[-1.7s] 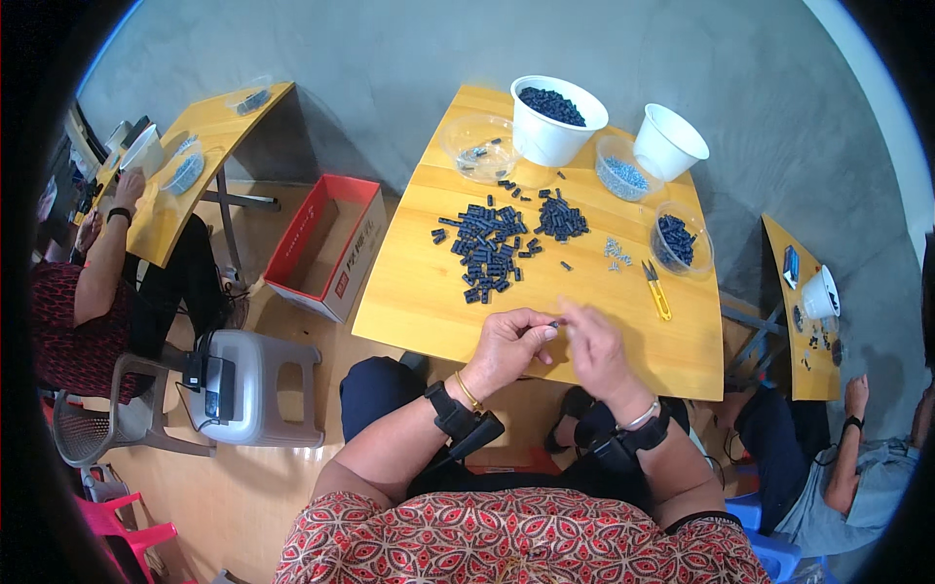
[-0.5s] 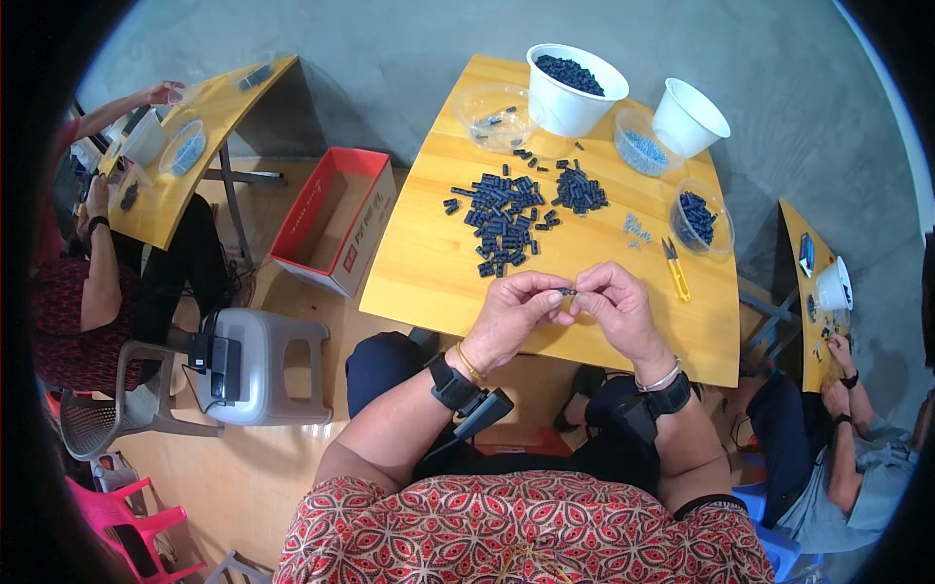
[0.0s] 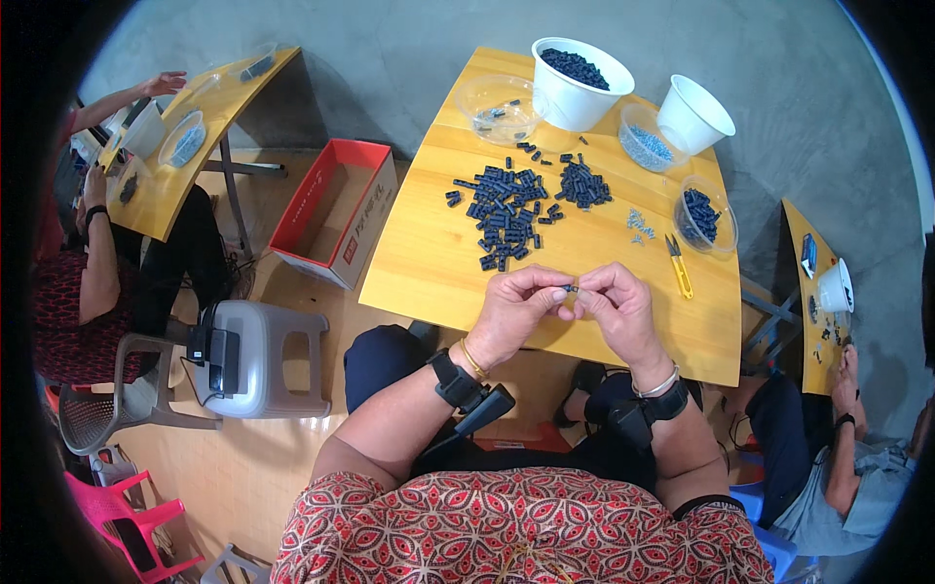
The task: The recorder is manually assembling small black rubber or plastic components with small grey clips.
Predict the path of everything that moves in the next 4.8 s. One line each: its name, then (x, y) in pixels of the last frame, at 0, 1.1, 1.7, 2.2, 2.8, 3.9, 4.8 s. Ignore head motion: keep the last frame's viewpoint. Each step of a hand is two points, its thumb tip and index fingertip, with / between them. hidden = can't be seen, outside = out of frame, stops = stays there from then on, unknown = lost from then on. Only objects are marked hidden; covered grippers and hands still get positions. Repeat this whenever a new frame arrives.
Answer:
small black plastic sleeve: (565, 289) (572, 288) (575, 293) (582, 306) hidden hidden (579, 277)
left hand: (560, 296)/(571, 284) (563, 296)/(571, 287) (575, 304)/(581, 295) (572, 315)/(574, 310) (569, 314)/(568, 315) (565, 318)/(565, 322) (558, 276)/(570, 290)
right hand: (578, 296)/(583, 294) (589, 288)/(586, 282) (582, 311)/(585, 303) (595, 313)/(590, 309) (587, 268)/(576, 264) (572, 273)/(572, 279) (590, 285)/(591, 277)

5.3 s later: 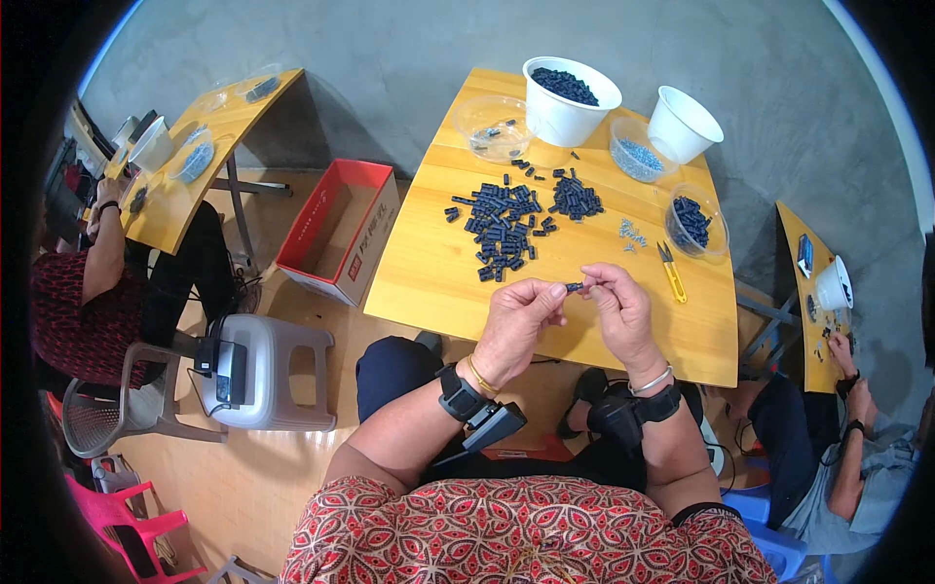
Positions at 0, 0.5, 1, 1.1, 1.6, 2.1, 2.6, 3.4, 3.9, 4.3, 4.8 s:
small black plastic sleeve: hidden hidden hidden hidden hidden hidden (576, 220) (556, 295) (568, 302) (556, 293) (562, 293)
left hand: (555, 291)/(563, 300) (560, 296)/(568, 298) (556, 295)/(564, 304) (557, 294)/(565, 301) (556, 293)/(563, 302) (560, 308)/(570, 315) (572, 314)/(579, 317) (548, 298)/(558, 300) (558, 306)/(564, 304) (546, 298)/(556, 299) (552, 297)/(561, 297)
right hand: (588, 292)/(583, 279) (586, 294)/(583, 287) (585, 294)/(582, 287) (586, 293)/(584, 287) (579, 293)/(577, 288) (642, 270)/(641, 262) (587, 225)/(587, 218) (558, 306)/(555, 296) (592, 228)/(586, 217) (595, 240)/(592, 230) (589, 244)/(590, 241)

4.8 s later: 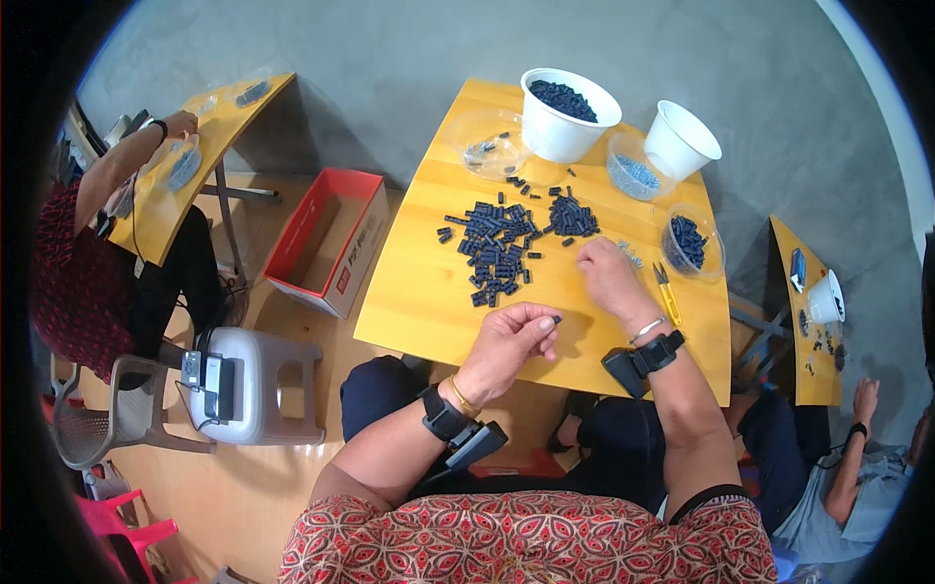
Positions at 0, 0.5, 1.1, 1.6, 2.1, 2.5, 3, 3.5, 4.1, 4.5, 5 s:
small black plastic sleeve: (557, 318) (552, 313) (552, 317) (558, 322) (563, 326) (563, 334) (566, 343) (554, 333) stops
small grey clip: hidden (584, 306) (565, 318) (565, 324) hidden hidden hidden hidden hidden hidden hidden
left hand: (546, 323)/(555, 322) (545, 322)/(551, 309) (551, 327)/(559, 315) (554, 332)/(558, 324) (558, 336)/(564, 330) (560, 339)/(564, 338) (561, 351)/(563, 349) (551, 342)/(554, 340) stops
right hand: (583, 265)/(584, 263) (585, 308)/(581, 303) (570, 320)/(565, 316) (573, 323)/(566, 319) (584, 334)/(575, 308) (583, 355)/(565, 319) (563, 298)/(558, 293) (573, 244)/(571, 239) (572, 232)/(570, 228) (581, 238)/(579, 233) (559, 232)/(563, 232)

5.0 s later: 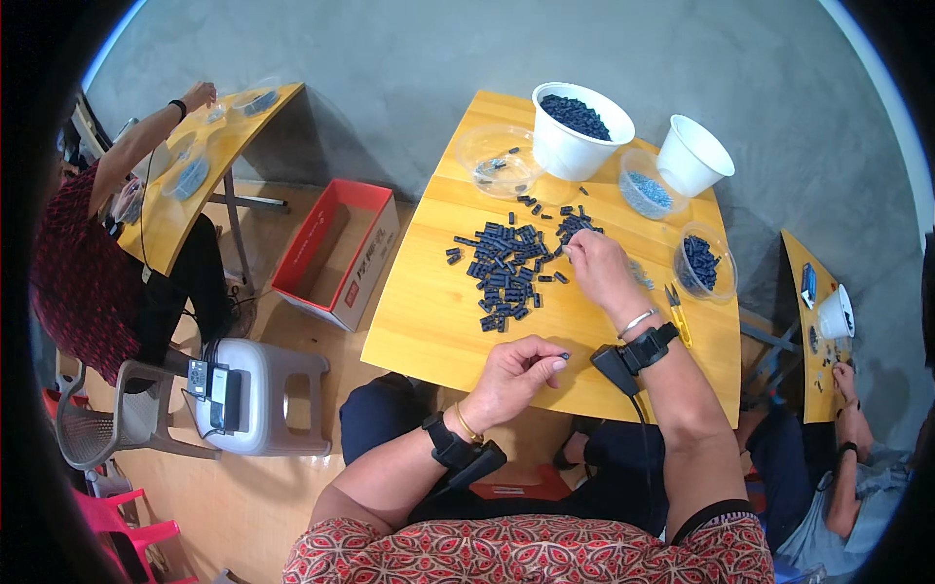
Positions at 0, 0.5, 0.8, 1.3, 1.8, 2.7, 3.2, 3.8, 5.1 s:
small black plastic sleeve: (564, 356) (564, 351) (554, 339) (558, 342) (560, 344) (562, 356) (569, 351) (580, 357) hidden
small black plastic insert: hidden hidden (598, 301) (575, 343) (569, 347) (566, 357) (576, 351) hidden hidden
left hand: (558, 363)/(563, 361) (558, 362)/(565, 355) (549, 350)/(558, 340) (552, 352)/(561, 340) (550, 350)/(563, 343) (555, 359)/(563, 357) (559, 356)/(564, 353) (575, 362)/(579, 355) (573, 373)/(570, 379)
right hand: (571, 253)/(574, 252) (582, 272)/(578, 268) (598, 299)/(600, 297) (585, 342)/(584, 339) (574, 351)/(575, 345) (569, 363)/(568, 361) (580, 359)/(583, 353) (588, 366)/(589, 360) (588, 333)/(582, 337)

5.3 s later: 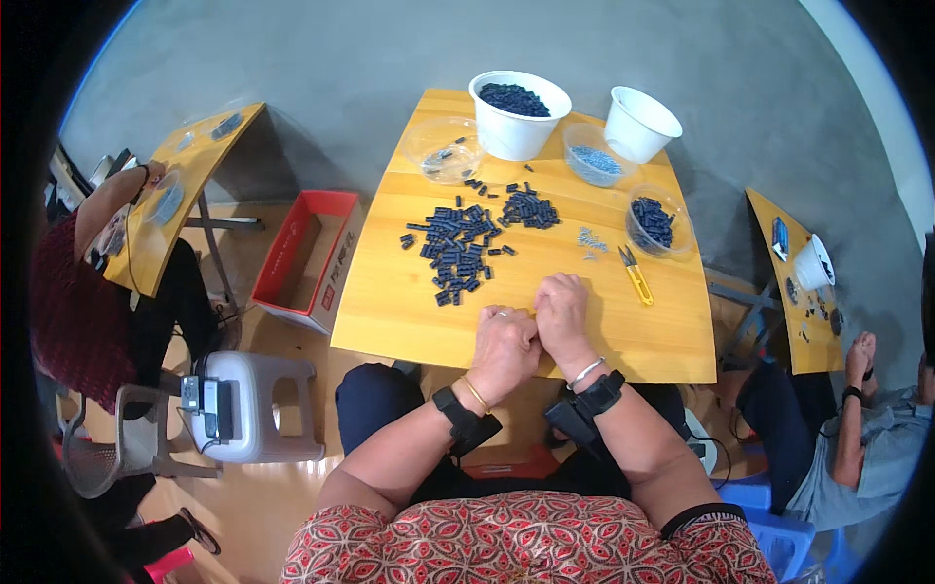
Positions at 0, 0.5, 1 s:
left hand: (532, 341)/(530, 344) (538, 334)/(530, 339) (518, 307)/(523, 318)
right hand: (540, 300)/(539, 306) (549, 288)/(543, 286) (535, 319)/(537, 308)

